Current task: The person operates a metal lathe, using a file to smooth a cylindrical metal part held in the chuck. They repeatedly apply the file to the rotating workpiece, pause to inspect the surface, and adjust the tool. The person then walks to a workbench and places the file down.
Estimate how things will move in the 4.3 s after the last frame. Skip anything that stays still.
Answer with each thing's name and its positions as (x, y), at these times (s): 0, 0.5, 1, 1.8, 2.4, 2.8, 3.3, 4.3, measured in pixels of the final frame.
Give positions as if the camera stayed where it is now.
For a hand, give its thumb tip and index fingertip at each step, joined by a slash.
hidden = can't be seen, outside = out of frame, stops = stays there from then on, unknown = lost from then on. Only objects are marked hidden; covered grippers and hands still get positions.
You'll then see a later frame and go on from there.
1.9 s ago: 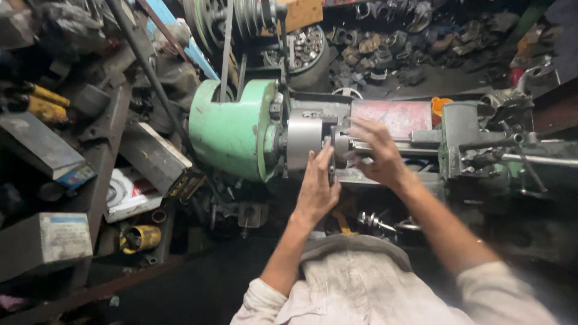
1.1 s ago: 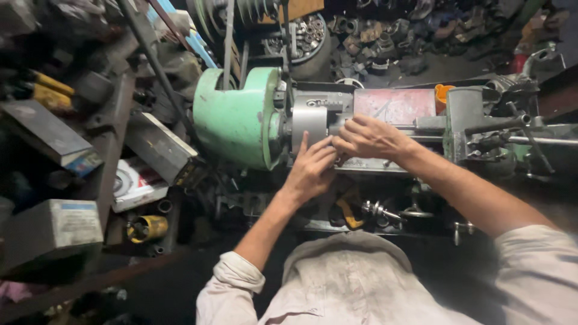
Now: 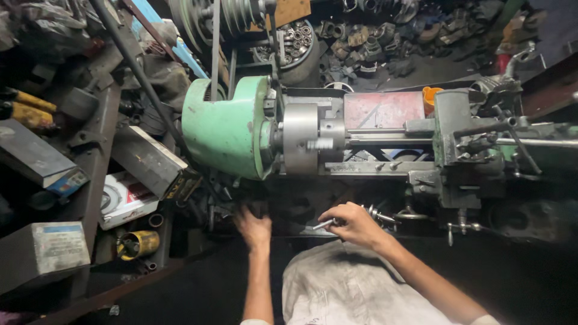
T-handle chuck key: (327, 223) (334, 214) (343, 210) (369, 188) (374, 191) (386, 169) (378, 139) (382, 137)
left hand: (264, 213)/(243, 201) (288, 196)/(288, 189) (291, 150)/(290, 142) (302, 93)/(289, 93) (296, 124)/(284, 114) (292, 195)/(289, 183) (296, 179)/(284, 168) (258, 218)/(232, 208)
right hand: (326, 230)/(322, 220) (330, 220)/(326, 216) (339, 215)/(343, 209) (362, 192)/(367, 188) (366, 190)/(372, 187) (378, 171)/(383, 169) (376, 146)/(372, 142) (379, 145)/(379, 137)

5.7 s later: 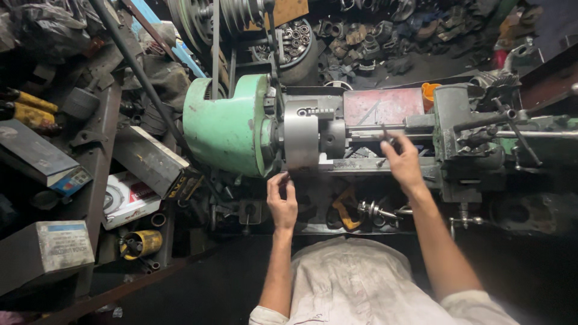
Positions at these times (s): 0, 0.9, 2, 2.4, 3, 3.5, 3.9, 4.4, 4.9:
T-handle chuck key: (387, 137) (334, 154) (335, 173) (333, 175) (339, 219) (334, 220) stops
folded piece of sandpaper: hidden hidden hidden hidden hidden hidden hidden (354, 191) (387, 177)
left hand: (290, 181)/(286, 174) (279, 197)/(277, 191) (316, 180)/(328, 171) (315, 182)/(324, 170) (279, 205)/(275, 199) (258, 207)/(239, 201) (263, 207)/(244, 197) (322, 201)/(322, 192) (377, 188)/(376, 184)
right hand: (383, 144)/(381, 135) (347, 160)/(334, 150) (386, 136)/(396, 106) (362, 143)/(385, 119) (339, 221)/(335, 212) (302, 209)/(302, 201) (295, 203)/(293, 199) (359, 195)/(360, 197) (386, 180)/(396, 177)

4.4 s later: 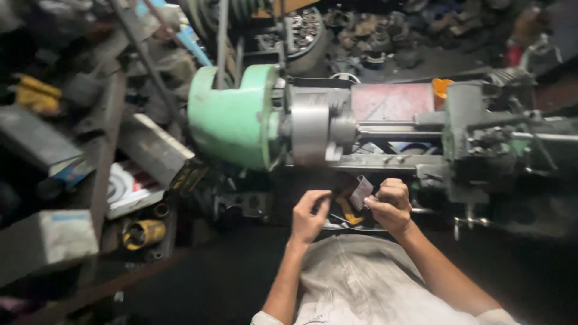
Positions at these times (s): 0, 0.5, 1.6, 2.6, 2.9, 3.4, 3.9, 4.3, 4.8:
folded piece of sandpaper: (361, 192) (395, 178) (361, 134) stops
left hand: (327, 200)/(328, 191) (384, 189)/(383, 185) (257, 196)/(243, 190) (262, 190)/(244, 186) (261, 190)/(236, 190) (262, 188)/(240, 187) (257, 188)/(239, 187) (258, 188)/(236, 188) (257, 187)/(225, 193)
right hand: (366, 196)/(368, 199) (393, 181)/(404, 179) (364, 135)/(364, 129) (364, 138)/(364, 132) (363, 136)/(362, 129) stops

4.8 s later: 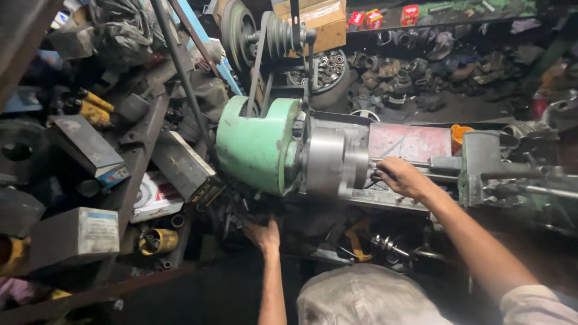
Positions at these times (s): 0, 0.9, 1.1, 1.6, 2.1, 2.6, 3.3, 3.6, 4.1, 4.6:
folded piece of sandpaper: (377, 172) (375, 170) (371, 171) (373, 171) (374, 172) (375, 170) (376, 172) (376, 189) (333, 222) hidden
left hand: (270, 213)/(239, 215) (266, 216)/(241, 216) (268, 215)/(246, 214) (271, 216)/(243, 216) (269, 217)/(247, 215) (269, 218)/(248, 216) (281, 218)/(248, 215) (277, 222)/(253, 213) (249, 238)/(248, 239) (295, 212)/(296, 208)
right hand: (378, 176)/(377, 167) (375, 174)/(375, 166) (376, 175)/(374, 168) (377, 175)/(375, 167) (377, 175)/(375, 168) (377, 174)/(374, 166) (378, 174)/(375, 166) (376, 206)/(376, 204) (330, 223)/(324, 219) (343, 254)/(343, 247)

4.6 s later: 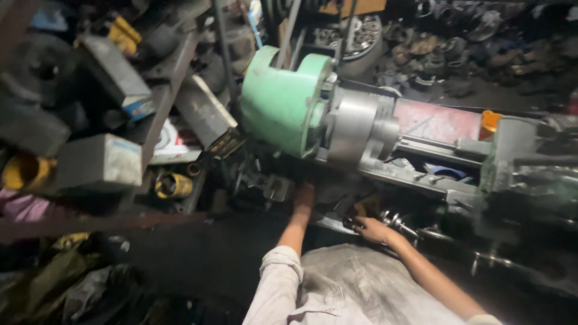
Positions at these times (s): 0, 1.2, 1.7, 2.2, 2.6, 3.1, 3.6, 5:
small dark file: (352, 223) (428, 156) (408, 147) (404, 146) (405, 145) (424, 148) (405, 142) (406, 146)
left hand: (311, 179)/(311, 176) (294, 193)/(275, 175) (293, 191)/(275, 176) (294, 188)/(275, 175) (296, 187)/(275, 176) (295, 186)/(273, 177) (297, 186)/(277, 177) (295, 185)/(266, 178)
right hand: (353, 226)/(354, 220) (422, 158)/(423, 149) (405, 149)/(406, 142) (402, 149)/(402, 139) (403, 149)/(403, 140) (417, 152)/(418, 144) (403, 146)/(404, 139) (405, 151)/(406, 141)

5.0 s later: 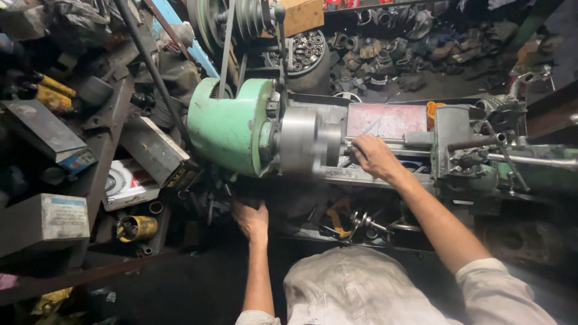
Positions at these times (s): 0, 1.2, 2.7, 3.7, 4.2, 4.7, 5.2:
T-handle chuck key: (331, 229) (331, 229) (331, 229) (331, 229) (339, 228) (349, 226) (361, 225)
small dark file: (355, 148) (356, 148) (351, 149) (314, 199) hidden hidden hidden
left hand: (262, 201)/(232, 199) (268, 205)/(238, 197) (266, 202)/(237, 197) (229, 205)/(226, 199) (234, 212)/(222, 203) (243, 218)/(244, 209) (296, 125)/(287, 111)
right hand: (355, 153)/(354, 143) (354, 151)/(355, 145) (351, 150)/(352, 144) (306, 196)/(310, 195) (311, 224)/(310, 223) (317, 210)/(320, 209) (364, 222)/(355, 228)

